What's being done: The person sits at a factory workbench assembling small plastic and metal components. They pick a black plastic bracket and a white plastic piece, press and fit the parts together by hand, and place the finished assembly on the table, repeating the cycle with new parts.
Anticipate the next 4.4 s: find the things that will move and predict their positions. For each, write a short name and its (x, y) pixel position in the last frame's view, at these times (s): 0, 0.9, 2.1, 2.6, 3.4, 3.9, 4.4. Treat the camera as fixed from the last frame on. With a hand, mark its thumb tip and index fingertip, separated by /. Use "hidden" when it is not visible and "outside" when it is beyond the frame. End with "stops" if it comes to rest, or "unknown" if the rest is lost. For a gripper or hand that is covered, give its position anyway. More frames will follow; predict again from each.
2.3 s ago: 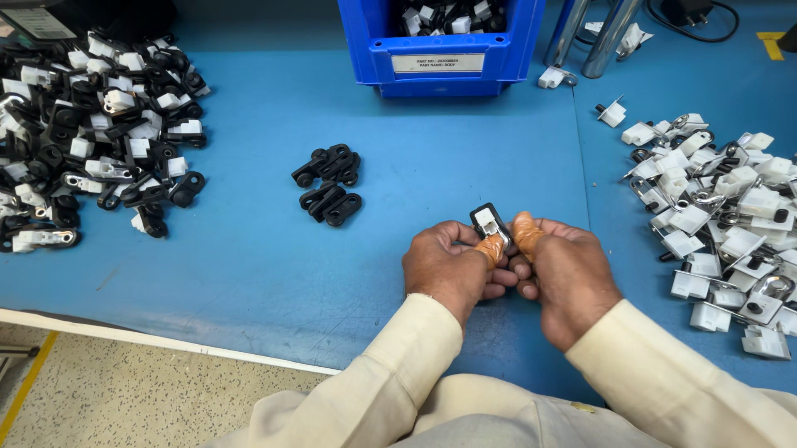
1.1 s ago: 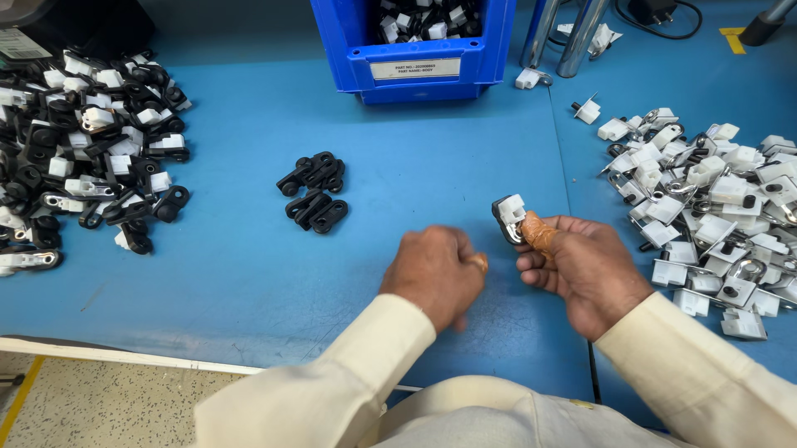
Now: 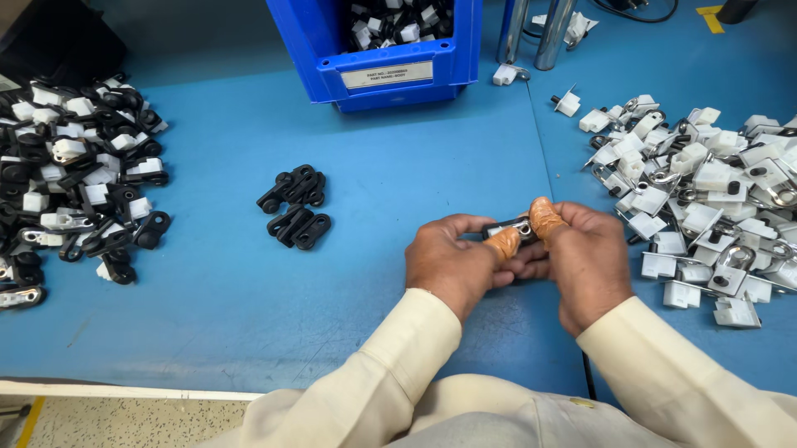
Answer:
black bracket assembly with white and metal insert: (509, 231) (533, 219) (523, 224) (509, 230) hidden hidden hidden
black oval plastic bracket: (275, 193) (275, 193) (275, 193) (275, 193) (275, 187) (275, 184) (401, 211)
left hand: (501, 245)/(497, 230) (516, 232)/(519, 229) (505, 243)/(513, 232) (498, 256)/(500, 221) (276, 196)/(270, 188) (276, 199)/(259, 176) (391, 223)/(397, 178)
right hand: (537, 204)/(521, 221) (564, 212)/(548, 223) (558, 238)/(545, 234) (539, 220)/(521, 211) (443, 79)/(442, 76) (592, 240)/(588, 223) (580, 170)/(566, 161)

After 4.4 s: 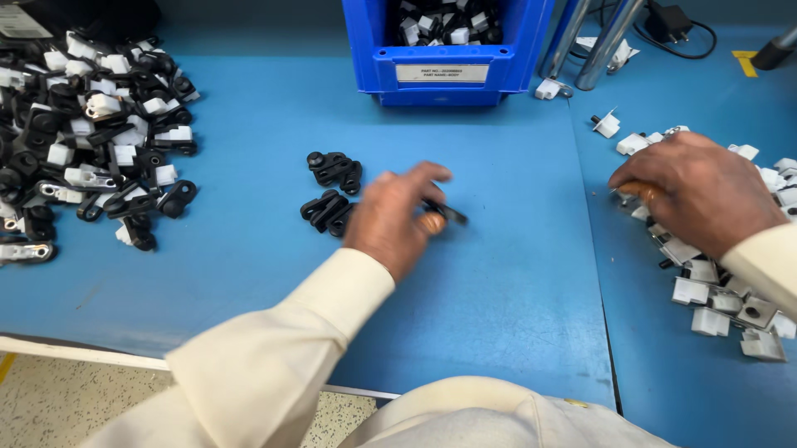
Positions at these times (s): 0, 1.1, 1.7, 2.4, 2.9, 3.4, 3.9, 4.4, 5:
black oval plastic bracket: (445, 212) (455, 242) (459, 243) (523, 263) (525, 268) (517, 262) (526, 270) (526, 264) (521, 260)
white plastic piece with metal plate: hidden (544, 233) (540, 264) (552, 236) (539, 243) (534, 254) (532, 242) (529, 239) (523, 232)
left hand: (432, 222)/(447, 178) (438, 243)/(435, 227) (444, 235)/(440, 234) (513, 247)/(496, 250) (506, 254)/(494, 259) (500, 243)/(500, 254) (510, 246)/(496, 238) (512, 257)/(504, 261) (511, 240)/(510, 252)
right hand: (624, 193)/(611, 182) (535, 248)/(541, 221) (542, 285)/(542, 241) (552, 253)/(557, 223) (538, 258)/(545, 232) (538, 269)/(534, 240) (525, 255)/(533, 231) (548, 252)/(529, 224) (538, 235)/(526, 223)

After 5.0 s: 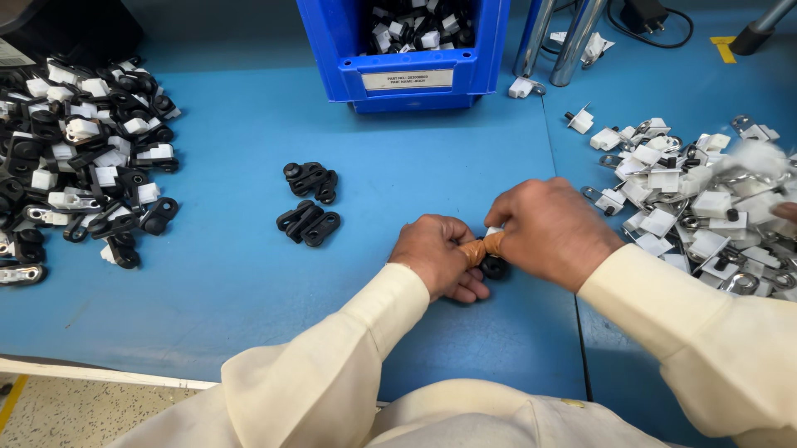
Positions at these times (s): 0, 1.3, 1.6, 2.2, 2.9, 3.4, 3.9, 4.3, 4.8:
black oval plastic bracket: (493, 261) (482, 261) (466, 256) (483, 254) (486, 248) (481, 236) (485, 235) (484, 235) (485, 225)
white plastic piece with metal plate: (493, 234) hidden (469, 252) (486, 246) (485, 242) (479, 231) (483, 229) (481, 230) (482, 219)
left hand: (480, 243)/(480, 254) (492, 262)/(484, 276) (470, 266)/(477, 275) (485, 264)/(488, 271) (474, 273)/(487, 264) (476, 261)/(484, 256) (479, 262)/(489, 255) (488, 245)/(488, 253) (489, 242)/(491, 239)
right hand: (508, 236)/(497, 224) (476, 233)/(496, 252) (500, 226)/(499, 258) (524, 256)/(503, 246) (505, 250)/(498, 254) (505, 248)/(496, 257) (511, 242)/(503, 249) (523, 228)/(507, 248) (530, 243)/(508, 234)

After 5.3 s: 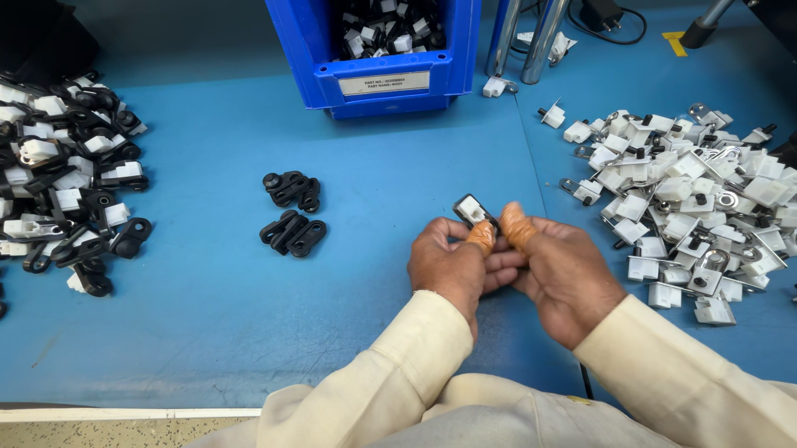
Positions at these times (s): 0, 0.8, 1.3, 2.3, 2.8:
black oval plastic bracket: (477, 217) (501, 242) (509, 236) (504, 233) (518, 253)
white plastic piece with metal plate: (473, 212) (508, 244) (507, 231) (504, 230) (515, 246)
left hand: (487, 231)/(484, 232) (498, 249)/(496, 235) (490, 243)/(505, 240) (496, 240)/(501, 243) (517, 255)/(508, 259)
right hand: (517, 225)/(502, 232) (523, 228)/(516, 239) (525, 227)/(517, 244) (527, 222)/(512, 229) (521, 223)/(516, 240)

